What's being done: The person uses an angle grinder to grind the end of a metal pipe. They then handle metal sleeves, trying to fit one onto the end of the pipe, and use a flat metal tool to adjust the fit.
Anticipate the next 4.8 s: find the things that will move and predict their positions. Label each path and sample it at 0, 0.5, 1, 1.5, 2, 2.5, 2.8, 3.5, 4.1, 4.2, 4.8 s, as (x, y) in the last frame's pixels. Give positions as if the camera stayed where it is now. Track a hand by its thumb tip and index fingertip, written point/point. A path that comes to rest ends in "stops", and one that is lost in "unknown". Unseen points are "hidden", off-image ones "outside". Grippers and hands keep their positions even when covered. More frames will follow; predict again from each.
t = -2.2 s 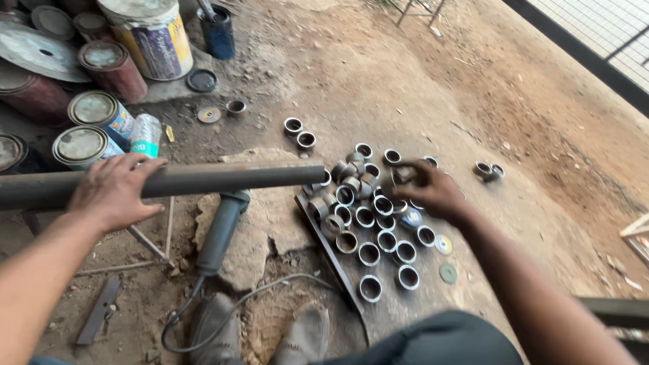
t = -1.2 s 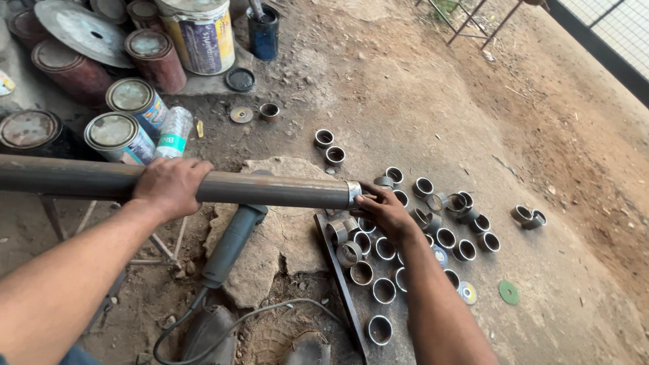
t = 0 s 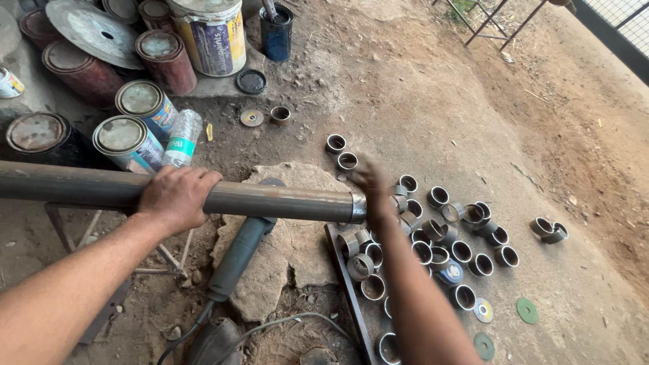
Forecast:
right hand: (378, 164)/(356, 165) (389, 178)/(364, 179) (388, 178)/(363, 178) (387, 180)/(363, 179) (358, 202)/(342, 199) (353, 206)/(346, 203) stops

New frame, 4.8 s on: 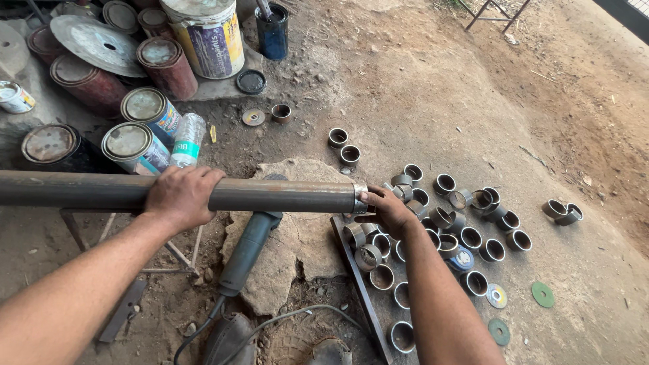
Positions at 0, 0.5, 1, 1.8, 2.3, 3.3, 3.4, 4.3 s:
right hand: (361, 194)/(355, 191) (360, 193)/(353, 192) (401, 189)/(388, 188) (354, 215)/(353, 176) (349, 214)/(349, 181) (403, 147)/(373, 142) (371, 149)/(346, 150) (400, 154)/(375, 152)

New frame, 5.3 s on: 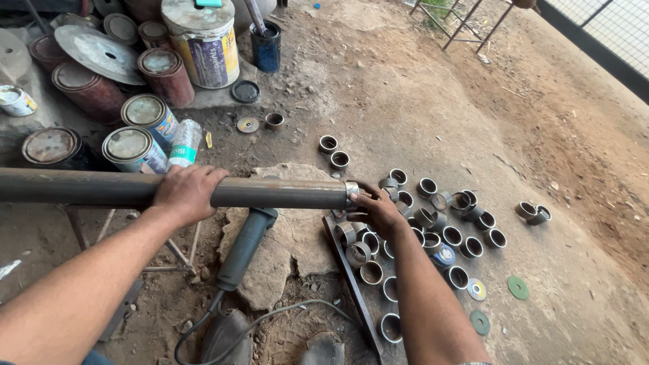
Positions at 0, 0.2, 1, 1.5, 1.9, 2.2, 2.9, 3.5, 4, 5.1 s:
long dark metal pipe: (218, 192) (219, 192) (220, 191) (221, 190) (219, 190) (222, 192) (223, 192) (222, 192) (223, 193) (170, 196)
flat dark metal bar: (352, 284) (352, 284) (352, 284) (352, 284) (352, 284) (352, 284) (352, 284) (352, 284) (352, 284) (352, 270)
left hand: (214, 210)/(225, 173) (215, 209)/(226, 174) (214, 205)/(225, 174) (214, 205)/(225, 174) (212, 205)/(223, 173) (212, 206)/(225, 175) (211, 211)/(221, 174) (210, 210)/(222, 174) (212, 209)/(223, 175) (241, 223)/(253, 170)
right hand: (351, 195)/(352, 181) (351, 195)/(353, 183) (352, 197)/(351, 180) (351, 193)/(348, 183) (380, 175)/(364, 172) (382, 158)/(354, 155) (359, 155)/(327, 157) (361, 151)/(331, 151) (367, 151)/(333, 154) (364, 294)/(364, 288)

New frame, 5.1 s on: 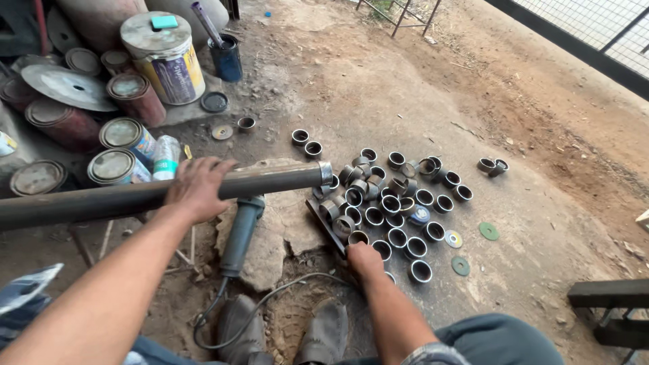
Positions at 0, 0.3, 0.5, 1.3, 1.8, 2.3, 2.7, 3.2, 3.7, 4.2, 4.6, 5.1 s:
long dark metal pipe: (160, 196) (150, 202) (161, 197) (205, 186) (204, 188) (205, 190) (206, 188) (214, 188) (214, 186) stops
flat dark metal bar: (335, 239) (343, 246) (384, 223) (345, 175) (345, 178) (343, 183) (343, 182) (347, 185) (349, 183) (350, 181) (346, 185) (351, 181)
left hand: (228, 210)/(230, 163) (243, 204)/(246, 159) (249, 207)/(256, 163) (323, 190)/(318, 158) (321, 193)/(316, 162) (320, 191)/(316, 161) (320, 190)/(316, 163) stops
right hand: (351, 261)/(351, 257) (355, 256)/(357, 248) (392, 225)/(395, 221) (341, 200)/(346, 176) (339, 205)/(343, 181) (337, 208)/(343, 183) (336, 209)/(342, 189) (338, 210)/(345, 186) stops

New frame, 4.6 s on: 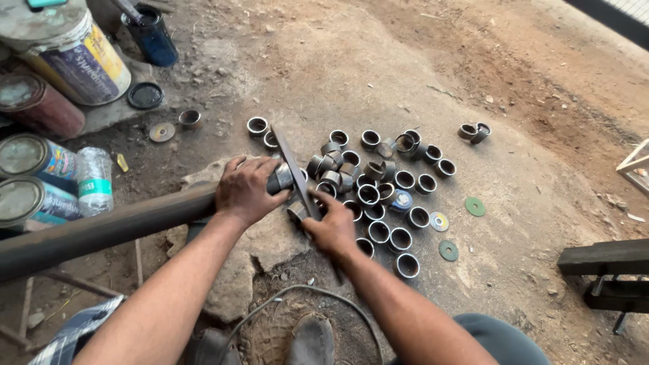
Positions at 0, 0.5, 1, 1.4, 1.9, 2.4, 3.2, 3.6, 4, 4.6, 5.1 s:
long dark metal pipe: (142, 217) (145, 212) (145, 215) (146, 215) (144, 215) (146, 216) (97, 234) (23, 255) (12, 268) (42, 249) (46, 247)
short metal sleeve: (284, 175) (285, 173) (284, 176) (284, 176) (283, 175) (284, 176) (277, 183) (280, 182) (270, 187) (277, 180) (279, 183)
flat dark metal bar: (307, 200) (312, 195) (309, 206) (309, 206) (305, 199) (307, 206) (307, 250) (312, 268) (303, 277) (306, 271) (306, 271)
left hand: (286, 196)/(275, 161) (288, 197)/(275, 163) (289, 196)/(275, 163) (290, 196)/(276, 162) (287, 196)/(275, 162) (288, 195)/(276, 161) (199, 203)/(198, 144) (128, 256)/(130, 196) (146, 262)/(151, 203) (155, 238)/(151, 192) (157, 237)/(159, 191)
right hand: (309, 224)/(314, 193) (311, 219)/(317, 190) (309, 225)/(312, 195) (308, 224)/(311, 194) (306, 224)/(312, 195) (310, 229)/(315, 200) (322, 268)/(312, 240) (323, 272)/(311, 252) (305, 284)/(294, 267) (286, 298)/(286, 298) (282, 294)/(283, 298)

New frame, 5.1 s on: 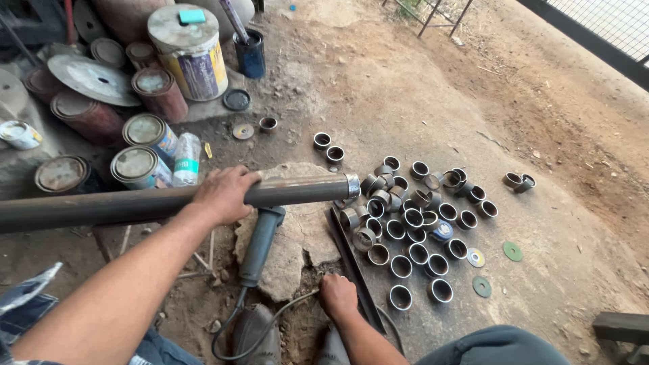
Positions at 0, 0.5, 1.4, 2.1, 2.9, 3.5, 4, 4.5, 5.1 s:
long dark metal pipe: (177, 202) (175, 202) (182, 200) (251, 200) (257, 198) (265, 198) (262, 198) (256, 191) (244, 198)
short metal sleeve: (352, 186) (356, 185) (354, 184) (351, 193) (335, 194) (331, 192) (329, 192) (340, 183) (351, 186)
small thin chalk piece: hidden hidden hidden hidden hidden hidden hidden (391, 158) (348, 165)
left hand: (251, 212)/(258, 176) (249, 213)/(259, 180) (247, 218)/(260, 174) (240, 207)/(254, 182) (241, 230)/(242, 181) (226, 221)/(237, 194) (226, 222)/(235, 196) (239, 208)/(245, 173) (242, 196)/(246, 180)
right hand: (327, 287)/(327, 291) (328, 286)/(328, 289) (324, 300)/(326, 294) (417, 159)/(409, 148) (406, 167)/(398, 162) (411, 172)/(406, 165) (412, 173)/(408, 167) (389, 150)/(386, 147) (351, 159)/(348, 159)

